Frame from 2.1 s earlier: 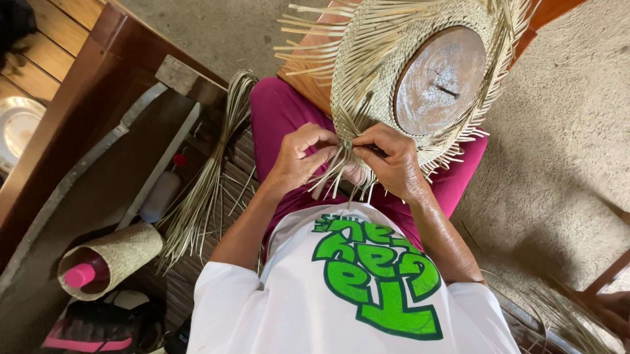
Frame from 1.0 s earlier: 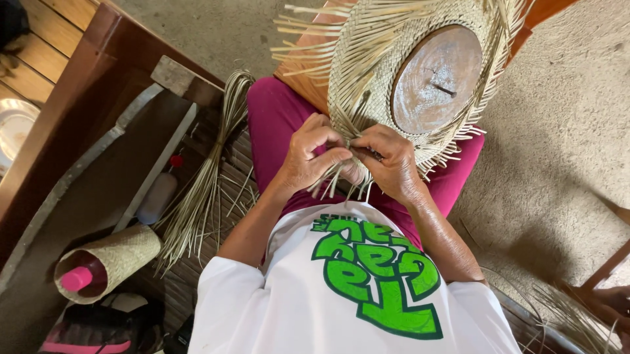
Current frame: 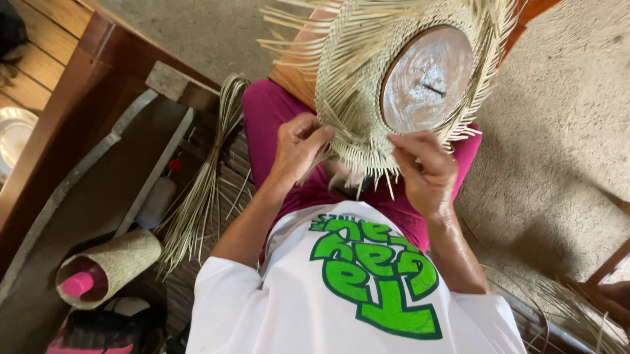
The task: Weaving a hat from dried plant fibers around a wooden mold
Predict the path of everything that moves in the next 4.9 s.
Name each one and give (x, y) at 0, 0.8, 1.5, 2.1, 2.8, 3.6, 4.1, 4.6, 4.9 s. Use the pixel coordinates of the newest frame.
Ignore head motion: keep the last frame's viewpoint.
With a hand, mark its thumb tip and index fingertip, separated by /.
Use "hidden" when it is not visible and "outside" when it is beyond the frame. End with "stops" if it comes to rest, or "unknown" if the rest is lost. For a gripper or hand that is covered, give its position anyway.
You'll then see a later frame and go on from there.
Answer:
left hand: (332, 132)/(328, 134) (338, 137)/(330, 128) (339, 137)/(332, 129) (333, 141)/(330, 134) (325, 146)/(330, 131) (335, 164)/(335, 162) (332, 149)/(329, 143) (340, 144)/(342, 130) (335, 145)/(338, 132)
right hand: (394, 152)/(390, 139) (358, 153)/(351, 150) (352, 153)/(345, 147) (351, 150)/(345, 150) (345, 150)/(345, 146) stops

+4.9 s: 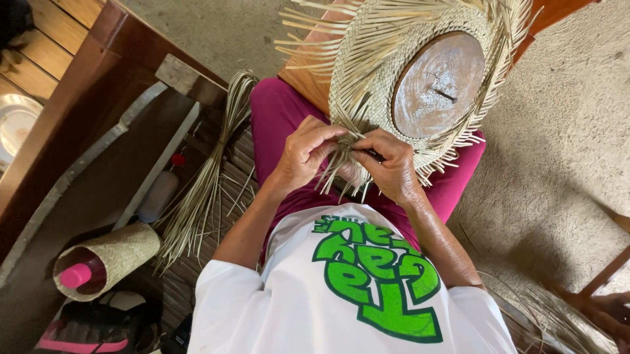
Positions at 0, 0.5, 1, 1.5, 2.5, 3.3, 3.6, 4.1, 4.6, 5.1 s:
left hand: (341, 144)/(345, 131) (331, 142)/(330, 132) (341, 139)/(338, 133) (339, 137)/(335, 127) (342, 137)/(335, 131) (339, 148)/(336, 134) (332, 149)/(337, 135) (335, 148)/(338, 147) stops
right hand: (351, 154)/(353, 148) (356, 150)/(350, 145) (382, 152)/(365, 144) (367, 153)/(356, 148) (357, 154)/(349, 148) (355, 151)/(349, 152) (350, 151)/(350, 149) stops

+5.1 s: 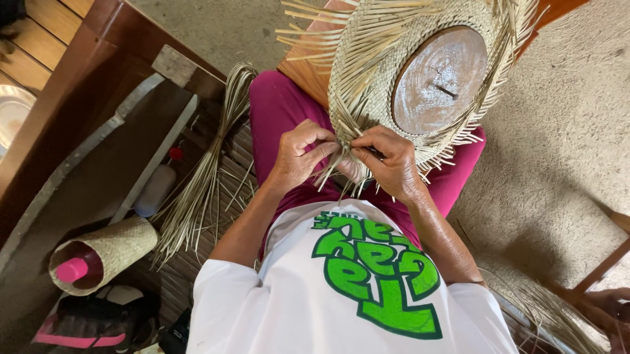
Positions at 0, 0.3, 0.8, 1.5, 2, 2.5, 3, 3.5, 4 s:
left hand: (338, 145)/(335, 141) (344, 143)/(343, 134) (334, 128)/(333, 113) (342, 135)/(340, 134) (340, 135)/(335, 127) (342, 137)/(337, 129) (338, 138)/(338, 135) (336, 148)/(341, 133) (335, 147)/(332, 125)
right hand: (351, 150)/(352, 146) (352, 151)/(354, 146) (360, 147)/(352, 143) (375, 165)/(371, 158) (366, 151)/(356, 146) (360, 152)/(351, 149) (359, 151)/(348, 152) (357, 149)/(355, 155) (352, 153)/(352, 151)

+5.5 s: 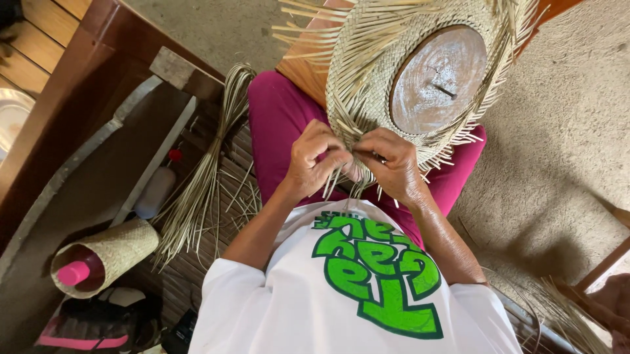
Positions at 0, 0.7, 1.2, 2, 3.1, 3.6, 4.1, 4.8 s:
left hand: (352, 155)/(346, 152) (351, 144)/(345, 147) (337, 137)/(333, 133) (336, 136)/(333, 129) (330, 145)/(324, 128) (340, 170)/(342, 167) (338, 151)/(332, 147) (349, 155)/(343, 149)
right hand: (354, 154)/(353, 150) (369, 151)/(356, 147) (365, 155)/(356, 150) (355, 152)/(346, 148) (347, 154)/(348, 150) (347, 152)/(348, 148) (351, 154)/(352, 150) (353, 155)/(352, 151)

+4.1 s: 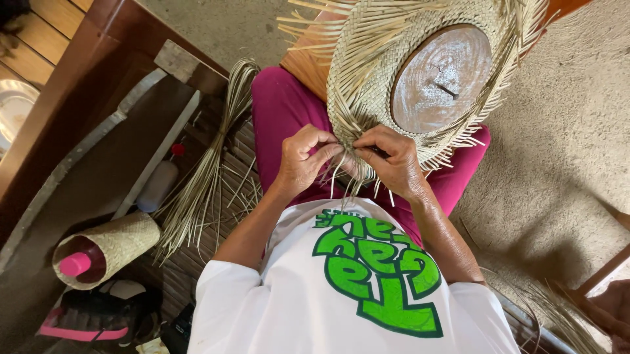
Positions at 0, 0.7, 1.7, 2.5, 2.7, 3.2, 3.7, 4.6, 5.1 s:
left hand: (342, 149)/(336, 145) (354, 154)/(347, 147) (342, 137)/(338, 140) (340, 137)/(332, 130) (340, 137)/(332, 131) (339, 139)/(331, 132) (340, 147)/(337, 134) (337, 169)/(338, 166) (338, 152)/(334, 145)
right hand: (355, 152)/(356, 148) (357, 153)/(356, 149) (405, 150)/(397, 141) (367, 153)/(354, 149) (368, 152)/(353, 149) (358, 153)/(349, 147) (354, 150)/(349, 149) stops

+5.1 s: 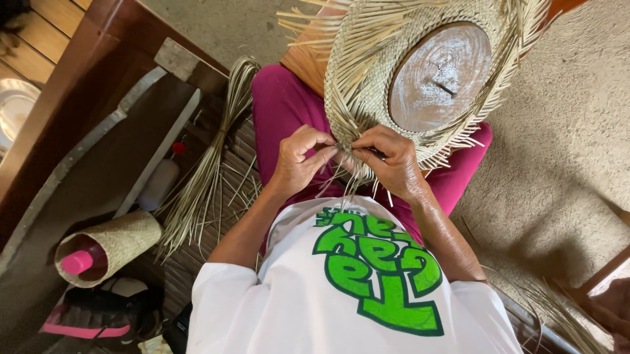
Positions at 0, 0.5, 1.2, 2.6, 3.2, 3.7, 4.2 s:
left hand: (338, 150)/(334, 144) (344, 148)/(338, 132) (337, 144)/(333, 146) (338, 132)/(337, 125) (342, 144)/(337, 133) (342, 122)/(336, 114) (322, 114)/(327, 122)
right hand: (354, 151)/(353, 148) (353, 152)/(354, 150) (356, 148)/(349, 147) (366, 162)/(375, 117) (421, 86)/(434, 89) (439, 73)/(443, 94) (456, 97)/(454, 114)

